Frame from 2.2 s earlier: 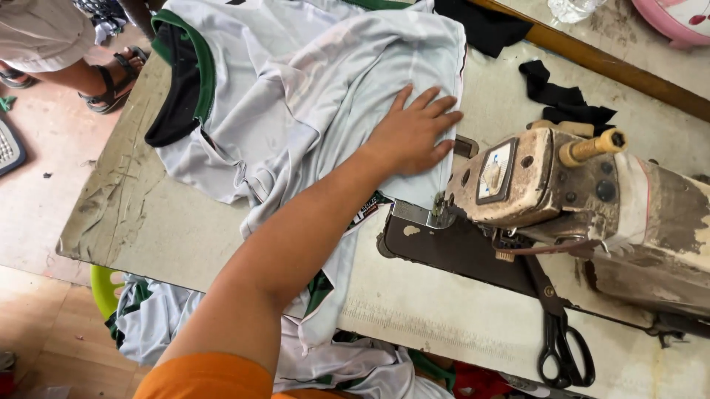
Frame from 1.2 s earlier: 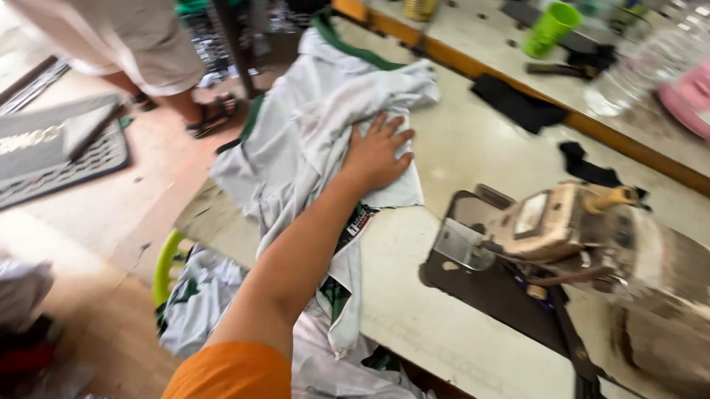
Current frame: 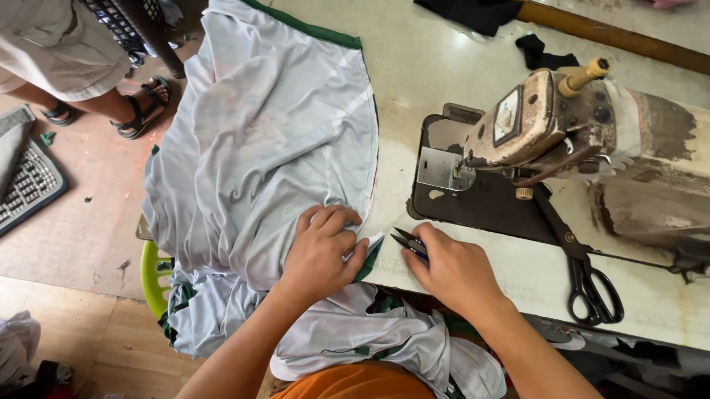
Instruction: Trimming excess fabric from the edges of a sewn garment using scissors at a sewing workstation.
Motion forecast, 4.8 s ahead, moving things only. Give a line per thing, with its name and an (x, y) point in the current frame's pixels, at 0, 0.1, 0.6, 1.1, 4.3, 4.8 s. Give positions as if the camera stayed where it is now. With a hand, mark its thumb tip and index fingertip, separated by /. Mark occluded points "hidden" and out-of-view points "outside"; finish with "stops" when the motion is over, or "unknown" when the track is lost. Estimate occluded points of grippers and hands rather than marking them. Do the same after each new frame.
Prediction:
white jersey with green collar: (272, 150) (268, 155) (205, 182) (187, 196) outside outside
blue thread snips: (410, 243) (403, 235) (495, 213) (501, 217) (503, 226) (503, 226)
left hand: (365, 241)/(345, 257) (364, 241)/(344, 257) (319, 214)/(310, 182) (198, 201)/(200, 183) unknown
right hand: (410, 254)/(417, 239) (406, 246)/(413, 236) (487, 219)/(495, 201) (499, 213)/(494, 203) outside outside

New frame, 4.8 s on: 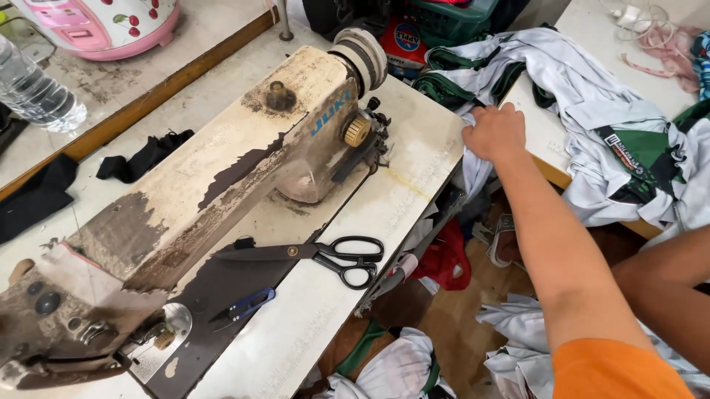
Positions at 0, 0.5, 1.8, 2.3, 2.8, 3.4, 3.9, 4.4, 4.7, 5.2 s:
white jersey with green collar: (488, 94) (375, 284) (375, 284) (375, 284) hidden hidden hidden hidden hidden hidden
right hand: (469, 128)/(476, 117) (436, 216)/(428, 211) (394, 338)/(387, 338) (490, 303)/(484, 299) outside outside/(288, 386) unknown

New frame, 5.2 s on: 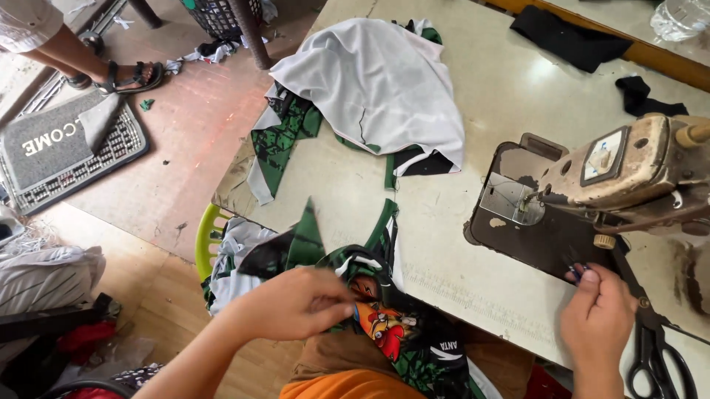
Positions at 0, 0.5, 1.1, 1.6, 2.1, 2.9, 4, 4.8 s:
blue thread snips: (578, 273) (404, 205) (573, 299) stops
large black scissors: (647, 321) (647, 321) (647, 321) (647, 321) (647, 321) (647, 321) (498, 364) (494, 361)
green and black printed garment piece: (372, 305) (381, 318) (418, 321) outside outside (399, 264) (389, 244) (384, 243)
left hand: (352, 310)/(351, 311) (383, 264)/(390, 246) (415, 283)/(418, 277) outside/(492, 392) outside (451, 274)/(461, 230) (458, 273)/(475, 244) (456, 272)/(472, 243)
right hand: (592, 277)/(584, 269) (407, 211)/(406, 199) (549, 302)/(569, 272) unknown

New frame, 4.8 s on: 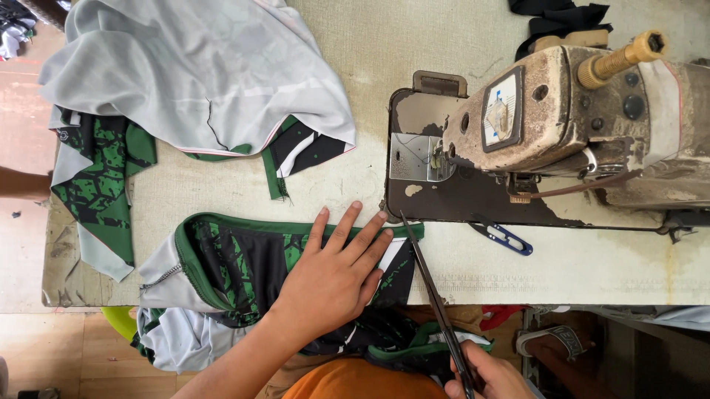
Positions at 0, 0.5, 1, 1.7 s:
right hand: (446, 381)/(454, 372) (444, 376)/(456, 380) (445, 373)/(454, 374) (461, 325)/(439, 321)

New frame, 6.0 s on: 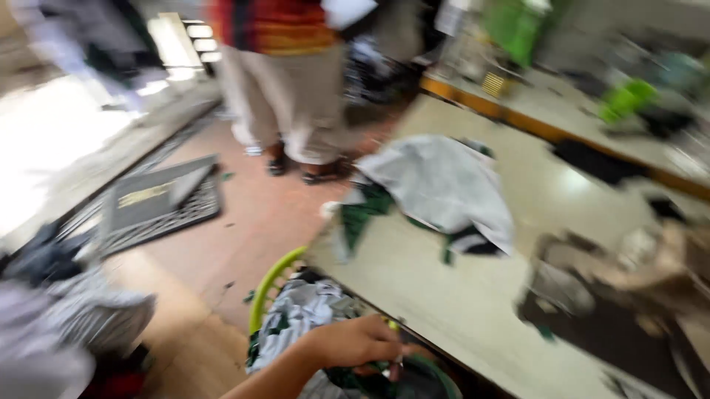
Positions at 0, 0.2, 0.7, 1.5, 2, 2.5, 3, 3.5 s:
green and black printed garment piece: (399, 379) outside outside outside outside outside outside outside
left hand: (406, 356)/(390, 378) (455, 364)/(476, 368) (538, 360)/(548, 359) (563, 367)/(594, 366) outside/(610, 394) outside (560, 390)/(590, 369) (538, 392)/(539, 393)

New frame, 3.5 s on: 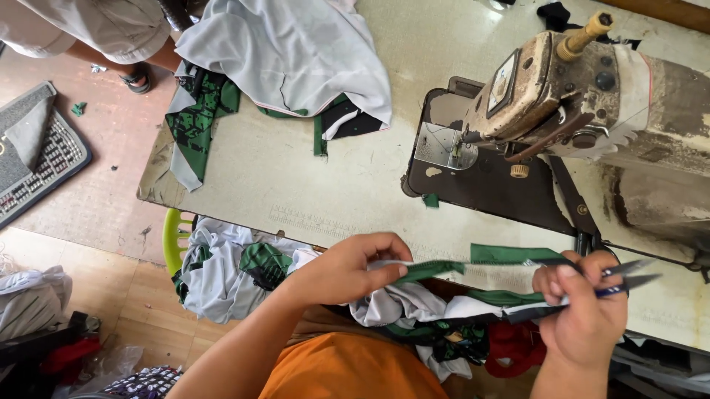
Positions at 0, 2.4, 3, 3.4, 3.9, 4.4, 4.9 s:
blue thread snips: (616, 282) (551, 234) (551, 234) (551, 234) (551, 234) (551, 234) (539, 211)
green and black printed garment piece: (466, 310) (419, 332) (327, 288) (350, 145) (356, 191) (370, 97) (359, 111)
left hand: (404, 269)/(407, 268) (390, 387)/(455, 324) (303, 243)/(326, 224) (259, 94)/(270, 45) (327, 205)/(347, 198) (336, 236)/(346, 239) (317, 243)/(300, 264)

